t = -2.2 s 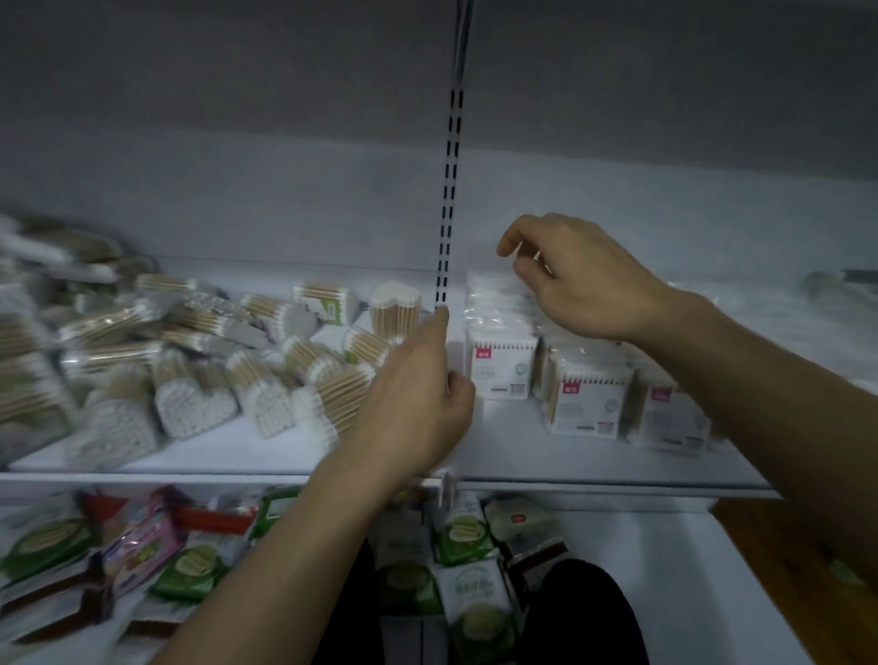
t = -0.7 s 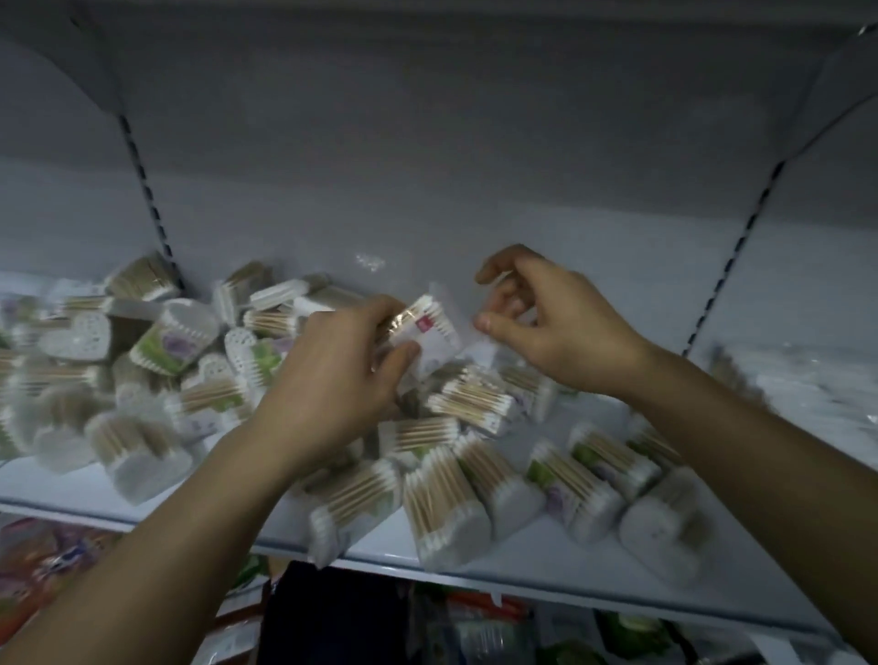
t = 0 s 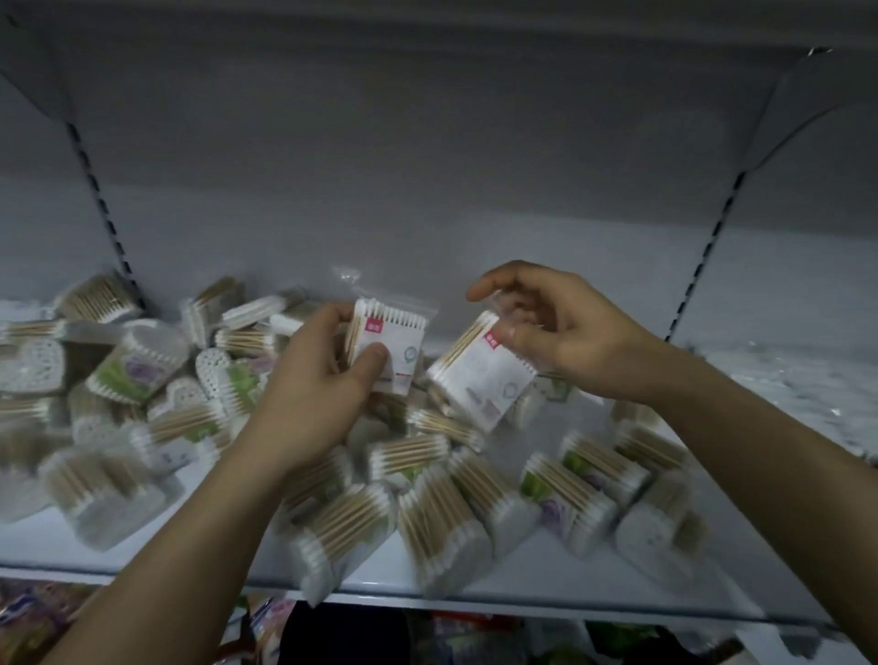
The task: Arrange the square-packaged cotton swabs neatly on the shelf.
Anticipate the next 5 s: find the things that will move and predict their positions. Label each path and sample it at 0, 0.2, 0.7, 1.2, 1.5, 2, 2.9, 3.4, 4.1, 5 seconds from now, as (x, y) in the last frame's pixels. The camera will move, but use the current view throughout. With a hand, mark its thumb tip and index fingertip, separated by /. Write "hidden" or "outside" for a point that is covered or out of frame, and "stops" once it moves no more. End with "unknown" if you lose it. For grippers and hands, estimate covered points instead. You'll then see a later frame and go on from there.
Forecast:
square cotton swab pack bunch: (388, 343) (409, 332) (332, 335) (337, 324) (370, 339) (310, 344) (260, 342) (84, 343) (36, 323) (111, 308)
square cotton swab pack: (481, 370) (445, 381) (377, 359) (376, 350) hidden hidden hidden hidden hidden hidden
square cotton swab pack: hidden hidden (457, 402) (452, 336) (415, 372) (355, 364) (287, 341) (78, 337) hidden hidden
square cotton swab pack: (446, 426) (446, 426) (446, 426) (446, 426) (446, 426) (443, 428) (354, 347) (125, 350) (74, 309) hidden
square cotton swab pack: hidden hidden hidden hidden hidden hidden hidden hidden (267, 267) (191, 302)
left hand: (387, 343)/(381, 322) (459, 354)/(434, 327) (378, 346)/(361, 324) (389, 328)/(360, 303) (440, 371)/(390, 316) (374, 359)/(337, 309) (306, 308)/(220, 245) (168, 352)/(61, 265) (101, 310)/outside (202, 310)/(108, 261)
right hand: (490, 332)/(471, 302) (431, 340)/(439, 289) (480, 424)/(431, 386) (481, 306)/(454, 294) (434, 323)/(440, 301) (476, 458)/(435, 411) (378, 299)/(358, 290) (272, 249)/(247, 250) (279, 248)/(265, 238) (296, 346)/(300, 304)

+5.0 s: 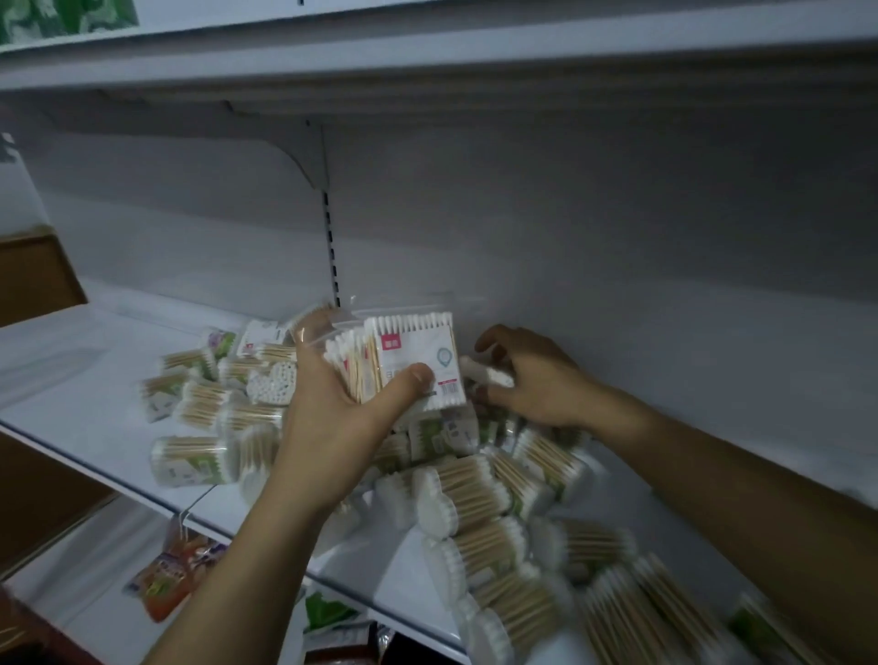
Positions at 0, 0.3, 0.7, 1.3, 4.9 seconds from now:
square cotton swab pack bunch: (359, 362) (378, 373) (778, 459) outside outside
square cotton swab pack: (416, 362) (448, 374) outside outside hidden
square cotton swab pack: (486, 373) (538, 333) outside outside hidden
left hand: (427, 372)/(359, 320) (457, 397)/(397, 328) outside/(780, 398) outside unknown
right hand: (473, 397)/(479, 354) (550, 323)/(546, 304) outside outside unknown

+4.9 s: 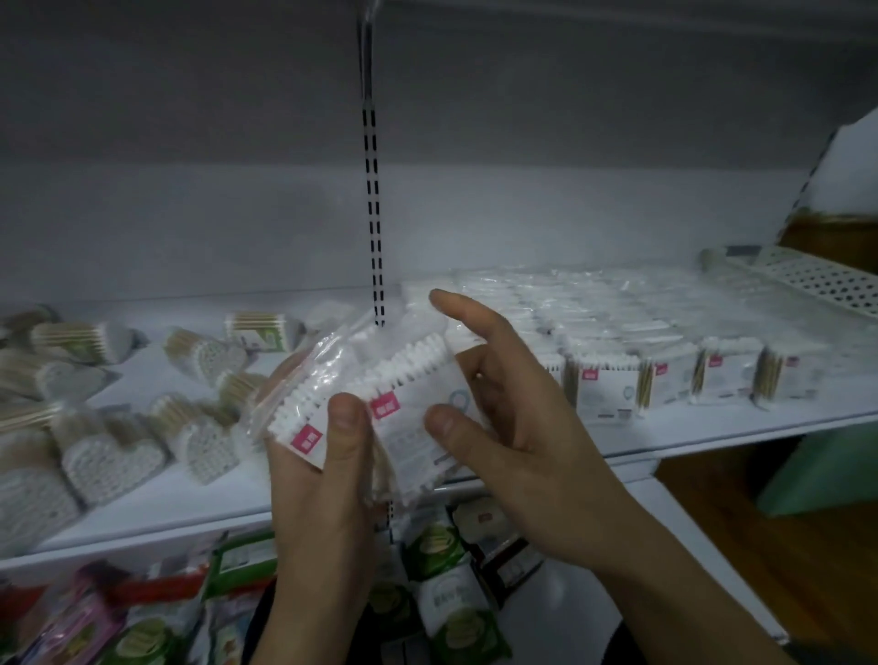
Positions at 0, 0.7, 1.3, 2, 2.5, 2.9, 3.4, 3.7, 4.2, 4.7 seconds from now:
square cotton swab pack bunch: (329, 404) (268, 390) (195, 364) (238, 366) (271, 282) (262, 268) (248, 272) stops
square cotton swab pack: (418, 411) (375, 257) (290, 286) (371, 306) (352, 298) (352, 298) hidden hidden hidden hidden
square cotton swab pack: hidden hidden hidden hidden hidden (339, 235) (368, 307) (369, 316) (372, 309) (376, 314)
left hand: (343, 390)/(332, 363) (274, 378)/(253, 349) (198, 341)/(185, 323) (238, 348)/(224, 327) (277, 246)/(294, 260) (227, 221)/(244, 232) (241, 262)/(225, 236) (242, 268)/(227, 239) stops
right hand: (429, 404)/(433, 305) (375, 260)/(368, 231) (291, 271)/(295, 264) (378, 289)/(371, 277) (297, 194)/(291, 200) (351, 243)/(356, 199) (370, 304)/(373, 276) (368, 310)/(361, 270) (379, 313)/(366, 277) (378, 329)/(360, 281)

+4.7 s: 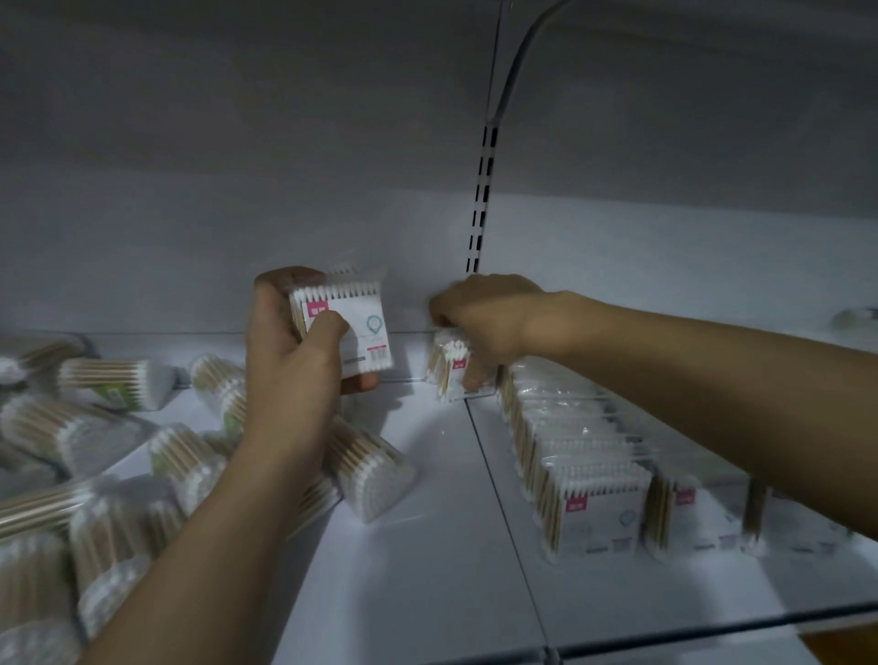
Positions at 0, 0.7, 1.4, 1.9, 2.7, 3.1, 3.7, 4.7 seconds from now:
square cotton swab pack bunch: (343, 326) (344, 327) (350, 315) (354, 318) (452, 360) (471, 400) (474, 397) hidden
square cotton swab pack: hidden hidden (414, 341) (463, 385) (470, 407) hidden hidden hidden
left hand: (338, 318)/(327, 279) (339, 318)/(328, 280) (395, 322)/(348, 277) (344, 340)/(337, 272) (416, 370)/(394, 285) (426, 386)/(430, 383) (433, 402)/(449, 409) outside
right hand: (471, 390)/(448, 327) (467, 376)/(432, 322) (414, 320)/(403, 277) (459, 376)/(454, 343) (447, 356)/(430, 310) (463, 396)/(463, 353) (460, 393)/(460, 347) outside

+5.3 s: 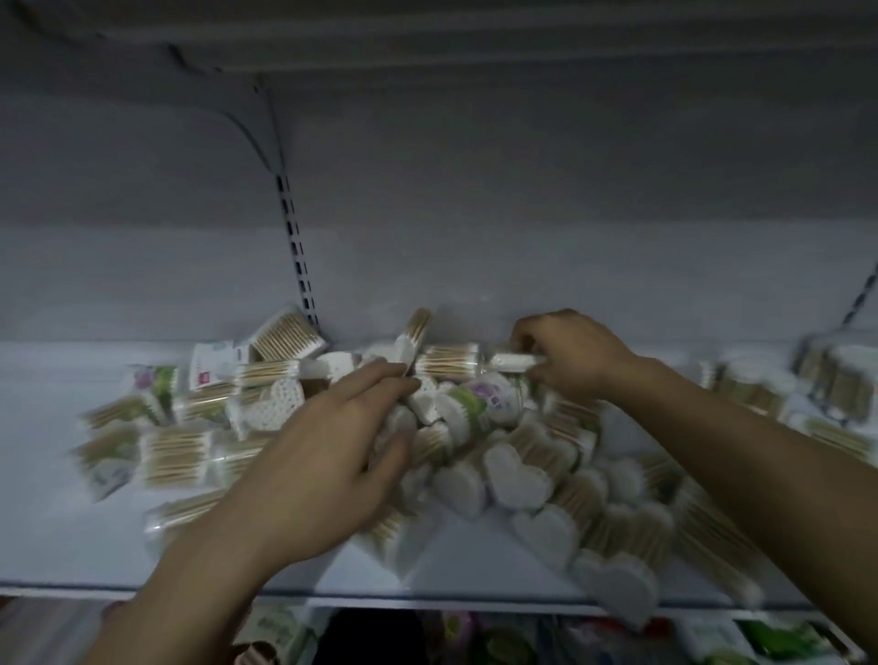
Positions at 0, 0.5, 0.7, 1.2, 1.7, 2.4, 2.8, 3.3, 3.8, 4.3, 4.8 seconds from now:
square cotton swab pack bunch: (513, 362) (453, 392) (356, 388) (285, 360) (364, 345) (242, 376) (134, 407) (129, 419) (44, 359) (103, 361) (102, 367)
square cotton swab pack: hidden hidden hidden (436, 323) (395, 348) (252, 378) (148, 407) (141, 420) hidden hidden hidden
square cotton swab pack: (268, 373) (268, 373) (268, 373) (268, 373) (268, 373) (268, 373) (268, 373) (251, 367) (126, 323) (115, 355) (109, 363)
square cotton swab pack: (287, 337) (287, 337) (287, 337) (287, 337) (287, 337) (287, 337) (287, 337) (286, 341) (285, 344) (284, 348) (239, 300)
left hand: (414, 426)/(425, 379) (459, 379)/(465, 358) (354, 358)/(358, 354) (291, 347)/(275, 327) (404, 336)/(382, 313) (251, 368)/(237, 349) (147, 391)/(61, 341) (142, 402)/(116, 389) (70, 314)/(65, 335) (142, 357)/(80, 345) (122, 352)/(73, 338)
right hand: (531, 368)/(520, 350) (493, 377)/(473, 362) (472, 319)/(452, 312) (456, 319)/(428, 289) (419, 334)/(418, 315) (435, 365)/(439, 331) (315, 345)/(314, 326) (255, 381)/(250, 356) (182, 308)/(172, 290) (250, 283)/(241, 284) (187, 298)/(220, 276)

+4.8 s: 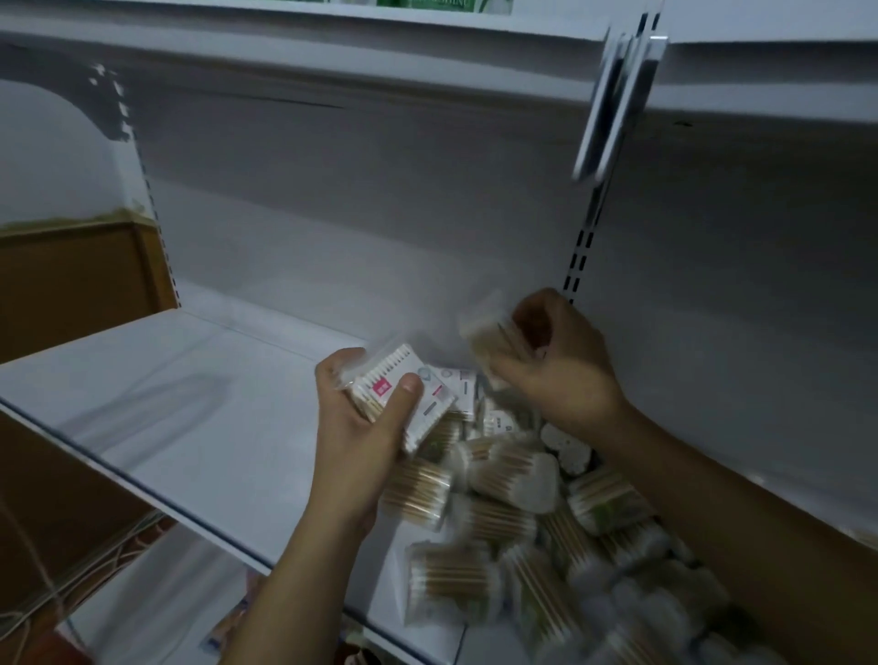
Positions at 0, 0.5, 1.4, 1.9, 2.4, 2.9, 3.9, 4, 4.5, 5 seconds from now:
square cotton swab pack bunch: (398, 395) (336, 400) (248, 440) (316, 373) (351, 371) (630, 442) hidden hidden hidden outside
square cotton swab pack: (494, 343) (367, 399) (278, 436) hidden hidden hidden hidden hidden hidden hidden
square cotton swab pack: (457, 391) (457, 391) (437, 383) (380, 356) (397, 364) (691, 454) hidden hidden hidden outside
left hand: (412, 381)/(375, 355) (379, 408)/(324, 375) (283, 444)/(236, 408) (364, 362)/(300, 342) (393, 375)/(335, 332) (715, 479)/(603, 384) unknown
right hand: (481, 344)/(515, 329) (475, 330)/(446, 322) (441, 414)/(422, 351) (372, 423)/(384, 339) (612, 373)/(613, 340) outside unknown

